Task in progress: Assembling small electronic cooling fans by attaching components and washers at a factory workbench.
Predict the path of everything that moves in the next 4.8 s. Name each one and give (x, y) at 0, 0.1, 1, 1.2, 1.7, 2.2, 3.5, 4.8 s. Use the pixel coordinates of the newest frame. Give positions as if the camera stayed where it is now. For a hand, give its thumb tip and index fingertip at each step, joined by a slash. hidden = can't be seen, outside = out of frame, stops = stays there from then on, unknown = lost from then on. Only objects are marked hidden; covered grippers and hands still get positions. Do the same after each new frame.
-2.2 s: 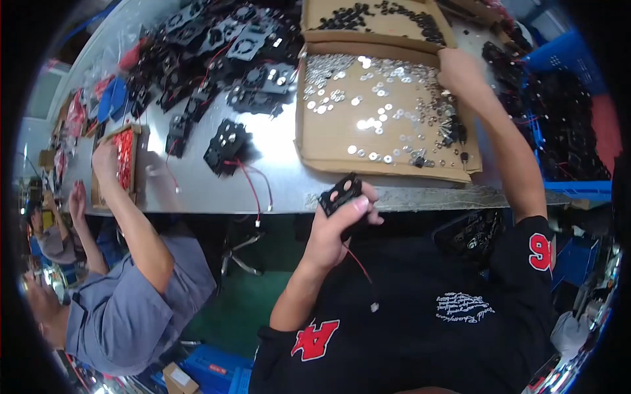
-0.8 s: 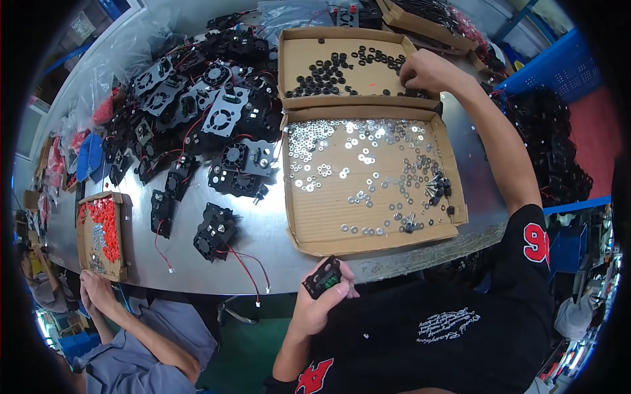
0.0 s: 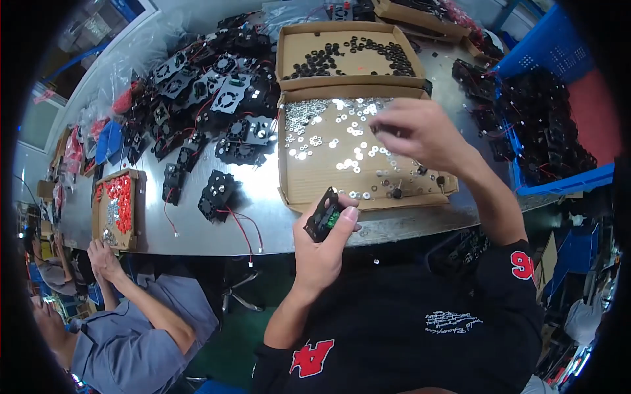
black cooling fan assembly with red wire: (323, 216) (330, 217) (334, 236) (330, 236) (345, 253) (318, 224) (344, 239) (340, 238)
bolt with black spacer: (383, 129) (393, 81) hidden hidden (371, 232) (369, 218) (361, 217) (348, 236)
left hand: (352, 210)/(355, 202) (357, 214)/(359, 206) (357, 233)/(356, 227) (360, 233)/(356, 221) (364, 235)/(362, 222) (344, 213)/(348, 215) (355, 231)/(348, 210) (327, 233)/(348, 220)
right hand: (389, 131)/(379, 120) (390, 84)/(384, 73) (402, 69)/(404, 64) (390, 73)/(390, 74) (372, 229)/(363, 232) (373, 227)/(367, 206) (365, 226)/(358, 205) (356, 245)/(354, 226)

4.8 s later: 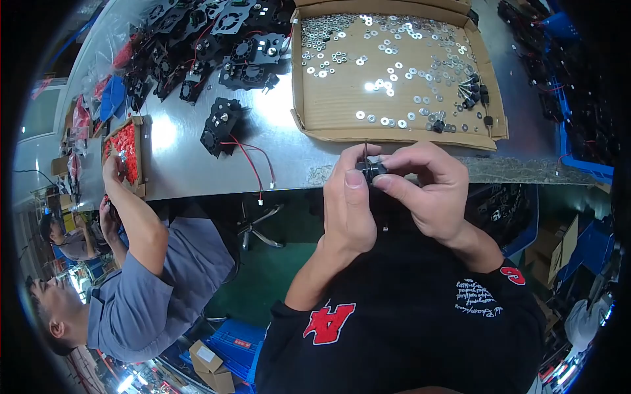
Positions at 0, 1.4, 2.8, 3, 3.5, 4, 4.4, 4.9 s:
black cooling fan assembly with red wire: (365, 173) (361, 179) (356, 181) (359, 179) (376, 174) (380, 177) (384, 183) (381, 170)
black ring spacer: hidden hidden hidden (369, 138) (378, 183) (386, 182) (390, 187) (386, 174)
left hand: (349, 166)/(376, 152) (377, 173)/(360, 151) (372, 183)/(344, 167) (364, 183)/(341, 165) (376, 180)/(358, 159) (382, 180)/(363, 159) (387, 189)/(367, 169) (381, 179)/(360, 164)
right hand: (385, 183)/(384, 159) (420, 20)/(418, 15) outside (382, 138)/(366, 121) (390, 189)/(375, 171) (400, 72)/(401, 64) (398, 78)/(401, 71) (391, 159)/(382, 146)

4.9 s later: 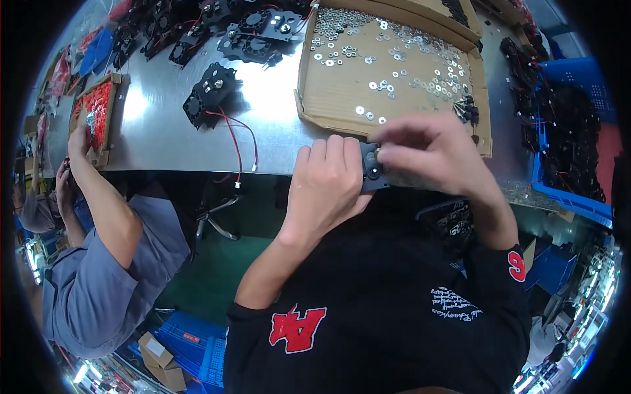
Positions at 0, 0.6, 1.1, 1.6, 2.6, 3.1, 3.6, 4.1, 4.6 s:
black cooling fan assembly with red wire: (369, 167) (369, 170) (360, 170) (345, 179) (377, 181) (376, 183) (379, 184) (379, 182) (384, 176)
silver washer: (379, 154) (372, 163) (366, 173) (351, 184) (381, 186) hidden hidden hidden hidden
small silver nut: hidden hidden hidden hidden (404, 173) (397, 180) (391, 186) (391, 185) hidden
left hand: (366, 177)/(350, 159) (361, 178)/(349, 162) (359, 173)/(343, 157) (352, 182)/(333, 160) (374, 189)/(364, 164) (375, 191)/(367, 167) (378, 191)/(368, 170) (380, 190)/(373, 160) (381, 184)/(376, 162)
right hand: (389, 157)/(380, 143) (381, 169)/(379, 164) (395, 57)/(399, 51) (364, 23)/(361, 20) (414, 175)/(403, 167) (399, 189)/(391, 179) (404, 188)/(401, 178) (404, 189)/(399, 177) (406, 185)/(413, 173)

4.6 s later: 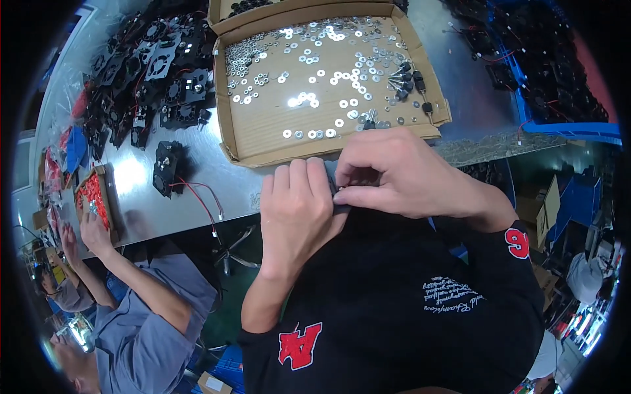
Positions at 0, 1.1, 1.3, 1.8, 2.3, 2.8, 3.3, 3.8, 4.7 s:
black cooling fan assembly with red wire: (335, 187) (335, 180) (334, 180) (336, 179) (338, 177) (334, 175) (335, 175) (324, 173) (302, 165)
small silver nut: hidden (334, 187) (335, 187) (336, 188) (335, 187) (333, 185) (339, 179) (327, 173) (308, 165)
left hand: (338, 194)/(319, 179) (334, 187)/(311, 179) (336, 188)/(310, 175) (340, 186)/(310, 174) (339, 188)/(310, 175) (332, 188)/(310, 175) (325, 187)/(307, 177) (314, 187)/(298, 174) (304, 183)/(282, 169)
right hand: (349, 194)/(353, 179) (360, 183)/(345, 174) (354, 188)/(342, 178) (347, 190)/(335, 178) (347, 188)/(335, 174) (345, 189)/(334, 176) (341, 197)/(332, 166) (336, 191)/(323, 127) (326, 174)/(315, 114)

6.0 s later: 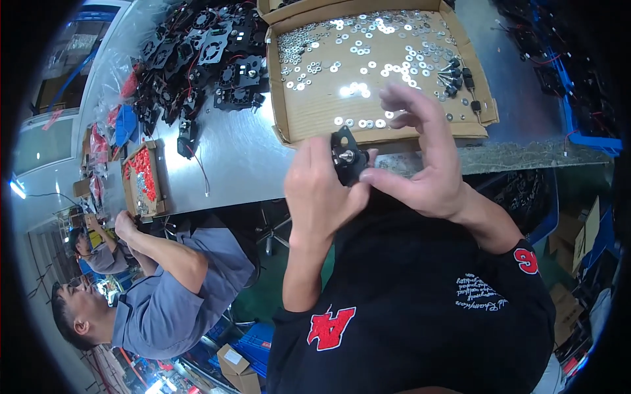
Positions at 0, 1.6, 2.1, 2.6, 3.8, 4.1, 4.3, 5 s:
black cooling fan assembly with red wire: (346, 158) (219, 157) stops
black cooling fan assembly with red wire: hidden (516, 9) (461, 8) (334, 184) (302, 203) (305, 196) (304, 194) (315, 189)
left hand: (366, 161)/(336, 144) (237, 169)/(220, 168) (378, 172)/(358, 153) (339, 188)/(354, 162) (311, 201)/(319, 181) (323, 201)/(323, 181) (319, 197)/(323, 180) (333, 186)/(336, 175)
right hand: (374, 170)/(394, 84) (512, 13)/(530, 14) (493, 23)/outside (410, 39)/(402, 28) outside outside outside outside

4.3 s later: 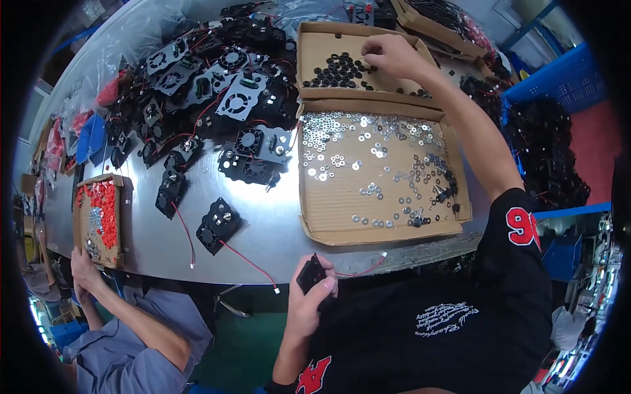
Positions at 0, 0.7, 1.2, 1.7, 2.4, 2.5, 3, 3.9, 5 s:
black cooling fan assembly with red wire: (313, 277) (322, 273) (325, 276) (356, 265) (327, 275) (324, 277) (333, 280) (321, 268) (345, 243)
bolt with black spacer: hidden hidden hidden (385, 252) (372, 257) (360, 269) (357, 270) (379, 253) (394, 265)
left hand: (332, 281)/(328, 264) (346, 272)/(342, 261) (349, 273)/(345, 260) (380, 257)/(372, 240) (346, 264)/(343, 251) (341, 269)/(337, 256) (356, 271)/(344, 257) (326, 271)/(319, 235) (334, 229)/(343, 215)
right hand: (369, 56)/(366, 52) (365, 59)/(371, 56) (383, 62)/(390, 66) (384, 249)/(386, 240) (380, 261)/(376, 245) (374, 271)/(366, 258) (368, 274)/(360, 258) (383, 257)/(375, 241) (395, 269)/(395, 247)

